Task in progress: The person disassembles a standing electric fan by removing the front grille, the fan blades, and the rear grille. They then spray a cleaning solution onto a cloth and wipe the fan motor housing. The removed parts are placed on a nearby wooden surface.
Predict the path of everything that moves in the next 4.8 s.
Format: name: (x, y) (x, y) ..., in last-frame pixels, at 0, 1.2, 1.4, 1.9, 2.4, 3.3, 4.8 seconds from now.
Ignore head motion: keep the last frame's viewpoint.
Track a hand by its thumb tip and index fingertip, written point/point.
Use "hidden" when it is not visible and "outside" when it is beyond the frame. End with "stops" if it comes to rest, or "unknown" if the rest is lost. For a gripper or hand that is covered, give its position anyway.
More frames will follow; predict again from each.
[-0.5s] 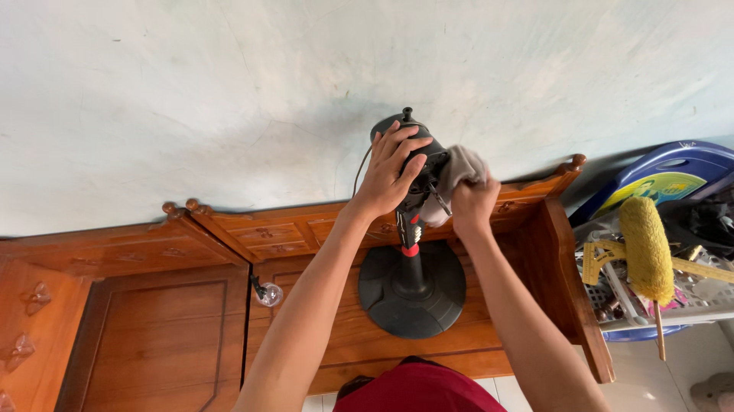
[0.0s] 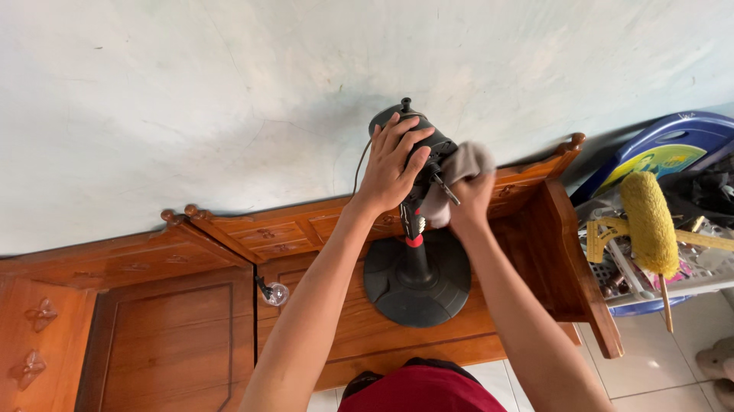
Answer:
grey cleaning cloth: (458, 175) (463, 156) (449, 147) (442, 146) (441, 147) (443, 143) (439, 196)
left hand: (426, 151)/(430, 131) (419, 144)/(431, 132) (417, 144)/(431, 131) (414, 144)/(426, 132) (411, 144)/(426, 132) (420, 152)/(426, 130) (422, 154)/(429, 128)
right hand: (447, 164)/(456, 149) (464, 163)/(461, 168) (445, 154)/(442, 138) (442, 153)/(434, 133) (442, 151)/(433, 139) (425, 162)/(435, 147) (438, 180)/(442, 169)

